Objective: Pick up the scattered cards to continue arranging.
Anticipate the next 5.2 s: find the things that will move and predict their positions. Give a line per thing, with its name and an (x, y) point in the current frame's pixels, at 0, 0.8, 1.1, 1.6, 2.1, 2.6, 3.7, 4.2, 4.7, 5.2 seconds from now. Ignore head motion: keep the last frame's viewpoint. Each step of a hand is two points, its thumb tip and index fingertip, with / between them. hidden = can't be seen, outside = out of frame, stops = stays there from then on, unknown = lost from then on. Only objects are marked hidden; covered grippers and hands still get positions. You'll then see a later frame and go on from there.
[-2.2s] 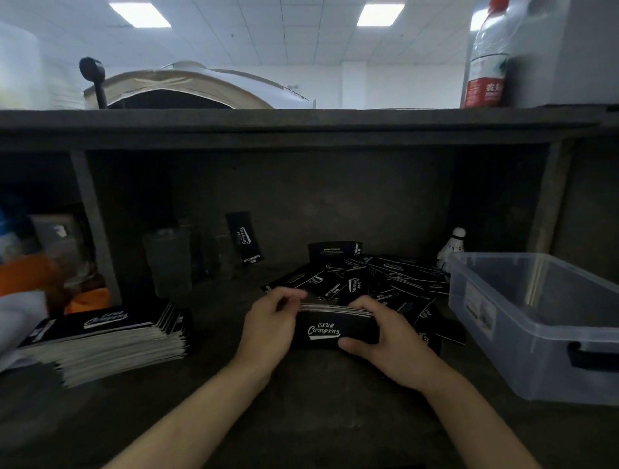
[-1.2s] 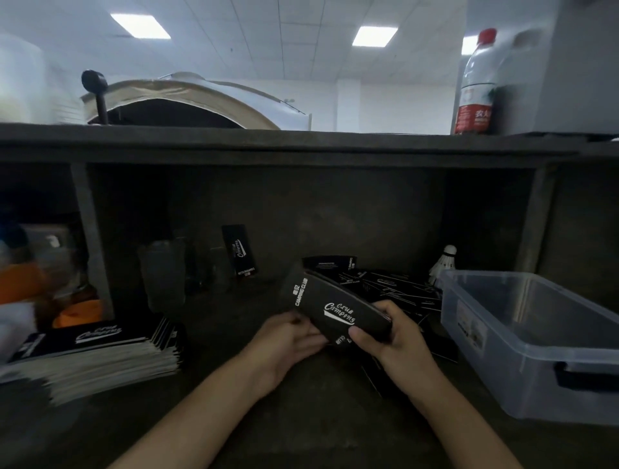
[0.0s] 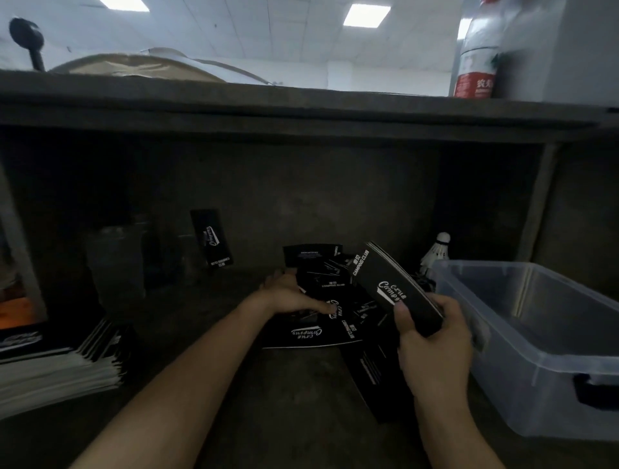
stack of black cards: (395, 288) (359, 313) (368, 306) (376, 297) (321, 267) (296, 262) (277, 326) (260, 298) (234, 329) (371, 335)
left hand: (337, 310)/(304, 274) (313, 332)/(302, 315) (353, 328)/(322, 295) (336, 324)/(340, 303) (305, 296)/(304, 278) (245, 264)/(265, 256) (265, 337)/(255, 333) (252, 311)/(241, 309) (226, 351)/(225, 330) (300, 435)/(296, 313)
right hand: (399, 306)/(413, 298) (366, 329)/(374, 317) (375, 321)/(384, 310) (382, 315)/(390, 307) (329, 283)/(330, 274) (304, 275)/(309, 264) (360, 283)/(380, 259) (374, 265)/(361, 254) (321, 440)/(311, 335) (401, 346)/(397, 321)

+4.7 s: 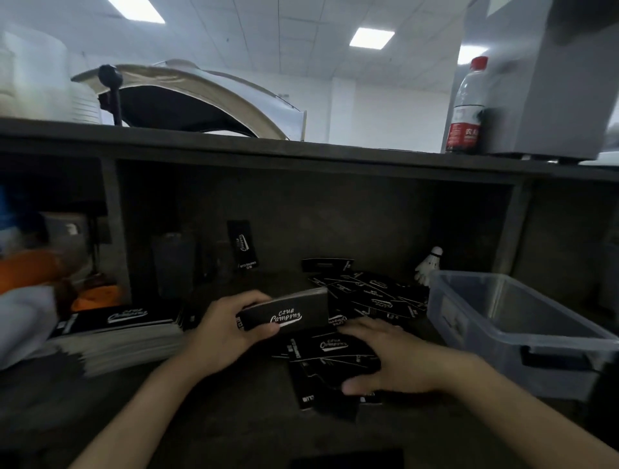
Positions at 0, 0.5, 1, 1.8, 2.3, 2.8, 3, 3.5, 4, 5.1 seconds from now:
stack of black cards: (284, 313) (384, 319) (347, 338) (345, 343) (345, 344) (340, 348) (341, 348) (344, 347) (353, 348) (355, 350)
bunch of black cards: (331, 348) (336, 346) (296, 328) (307, 286) (311, 294) (342, 303) (343, 301) (348, 313) hidden hidden
left hand: (279, 328)/(278, 313) (336, 383)/(325, 305) (300, 358)/(303, 319) (280, 294)/(279, 271) (274, 302)/(279, 281) (288, 320)/(312, 309) (306, 311)/(325, 314) (316, 304)/(315, 311) (346, 309)/(327, 305) (389, 323)/(388, 324)
right hand: (347, 390)/(336, 322) (405, 326)/(401, 310) (365, 341)/(359, 327) (362, 345)/(357, 330) (361, 346)/(361, 314) (358, 357)/(376, 302) (356, 357)/(356, 315) (357, 364)/(362, 315) (350, 366)/(361, 313) (350, 367)/(369, 301)

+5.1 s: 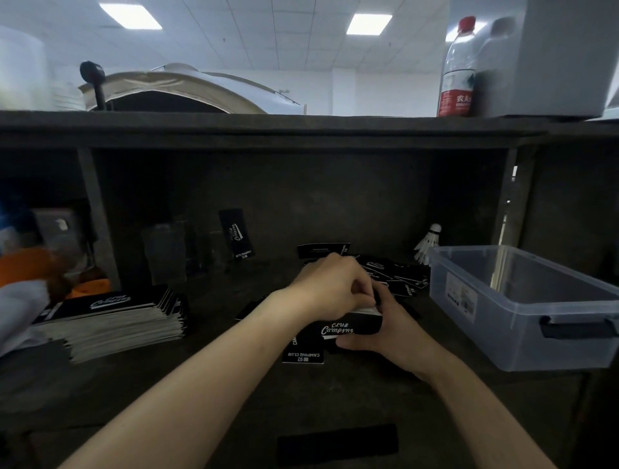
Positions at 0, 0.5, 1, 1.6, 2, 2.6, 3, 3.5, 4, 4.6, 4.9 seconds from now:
stack of black cards: (343, 326) (344, 326) (343, 326) (336, 325) (348, 326) (351, 325) (330, 330) (333, 329) (333, 328) (336, 333) (338, 327)
bunch of black cards: hidden hidden hidden hidden hidden hidden hidden hidden hidden (299, 300) (318, 275)
left hand: (375, 296)/(375, 297) (355, 268)/(359, 272) (303, 241)/(307, 241) (305, 289)/(316, 294) (377, 295)/(376, 294) (362, 280)/(364, 286) (231, 274)/(245, 278) (284, 285)/(308, 296) (301, 285)/(310, 282) (315, 314)/(301, 294) (308, 276)/(300, 261)
right hand: (336, 343)/(358, 277) (340, 343)/(343, 300) (341, 341)/(343, 305) (336, 347)/(344, 306) (339, 341)/(352, 281) (342, 337)/(351, 290) (340, 338)/(338, 301) (342, 338)/(342, 313) (338, 336)/(338, 315) (345, 340)/(346, 327) (345, 335)/(346, 321)

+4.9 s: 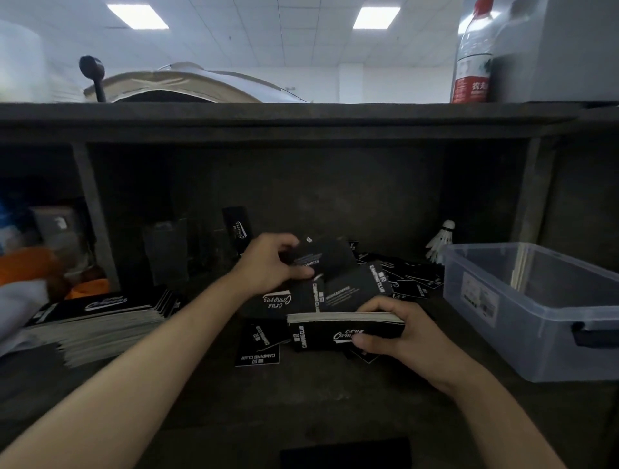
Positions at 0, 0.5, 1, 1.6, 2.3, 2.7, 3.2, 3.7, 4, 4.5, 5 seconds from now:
stack of black cards: (345, 332) (352, 319) (352, 311) (340, 325) (339, 324) (344, 327) (352, 327) (347, 326) (344, 326) (356, 316) (370, 300)
bunch of black cards: (324, 276) (265, 247) (301, 267) (302, 295) hidden hidden hidden hidden hidden hidden hidden
bunch of black cards: hidden hidden hidden hidden hidden hidden hidden hidden hidden (288, 347) (269, 340)
left hand: (313, 276)/(305, 261) (258, 250)/(262, 239) (299, 296)/(315, 286) (287, 268)/(286, 283) (298, 277)/(306, 292) (322, 290)/(320, 293) (340, 285)/(343, 294) (313, 235)/(317, 237) (279, 289)/(288, 300) (302, 289)/(293, 283) (291, 340)/(277, 300)
right hand: (353, 340)/(354, 325) (360, 332)/(357, 316) (362, 323)/(366, 311) (351, 333)/(360, 318) (345, 343)/(352, 287) (348, 350)/(359, 284) (355, 340)/(356, 308) (357, 340)/(361, 301) (357, 337)/(357, 315) (368, 327)/(369, 310) (382, 315)/(382, 295)

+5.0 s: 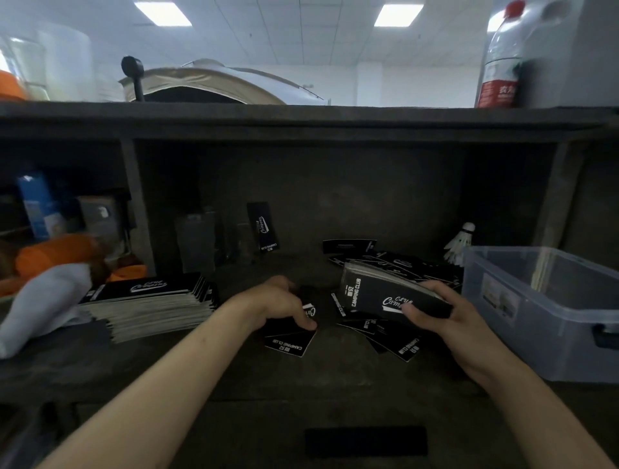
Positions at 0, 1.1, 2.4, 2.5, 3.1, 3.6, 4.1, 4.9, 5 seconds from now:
stack of black cards: (393, 295) (378, 316) (379, 319) (380, 320) (396, 321) (411, 320) (379, 321) (387, 329) (382, 327)
bunch of black cards: (293, 329) (369, 280) hidden hidden hidden hidden hidden hidden hidden
left hand: (315, 329)/(300, 292) (329, 293)/(345, 289) (349, 291)/(364, 285) (350, 293)/(368, 290) (409, 280)/(416, 284) (413, 285)/(421, 286) (293, 301)/(302, 304) (419, 296)/(425, 299) (405, 278)/(414, 279)
right hand: (404, 309)/(404, 291) (386, 331)/(394, 282) (387, 338)/(399, 276) (389, 334)/(402, 274) (391, 333)/(406, 281) (388, 331)/(390, 285) (390, 336)/(394, 283) (388, 343)/(406, 269) (388, 342)/(401, 274)

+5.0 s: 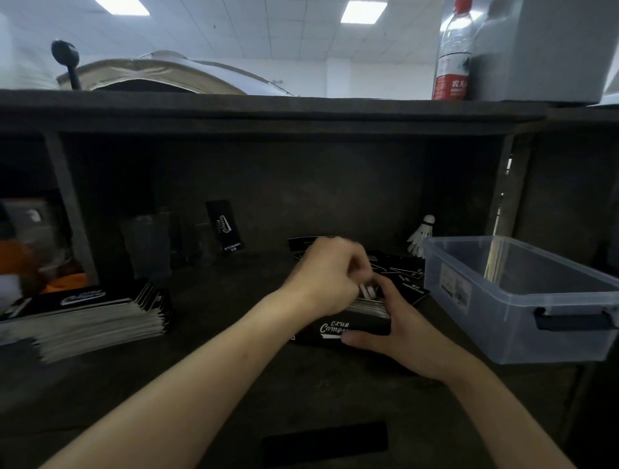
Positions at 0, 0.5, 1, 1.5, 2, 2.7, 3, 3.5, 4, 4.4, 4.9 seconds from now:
stack of black cards: (340, 325) (333, 321) (370, 309) (385, 320) (383, 316) (380, 322) (378, 317) (381, 318) (378, 315) (306, 326) (309, 327)
bunch of black cards: hidden hidden hidden hidden hidden (300, 287) (302, 288) (313, 286) (299, 262) (258, 276) (270, 276)
left hand: (362, 273)/(371, 274) (282, 253)/(296, 266) (301, 270)/(309, 274) (368, 270)/(371, 253) (305, 282)/(316, 268) (312, 300)/(299, 279) (318, 292)/(299, 273) (337, 273)/(312, 256) (282, 241)/(285, 239) (255, 286)/(253, 273) (254, 281)/(257, 278)
right hand: (345, 339)/(359, 269) (344, 338)/(345, 304) (378, 323)/(376, 296) (389, 338)/(394, 312) (387, 331)/(392, 307) (387, 332)/(388, 307) (382, 326)/(386, 304) (383, 335)/(389, 308) (381, 331)/(384, 304) (315, 340)/(321, 316) (318, 341)/(323, 314)

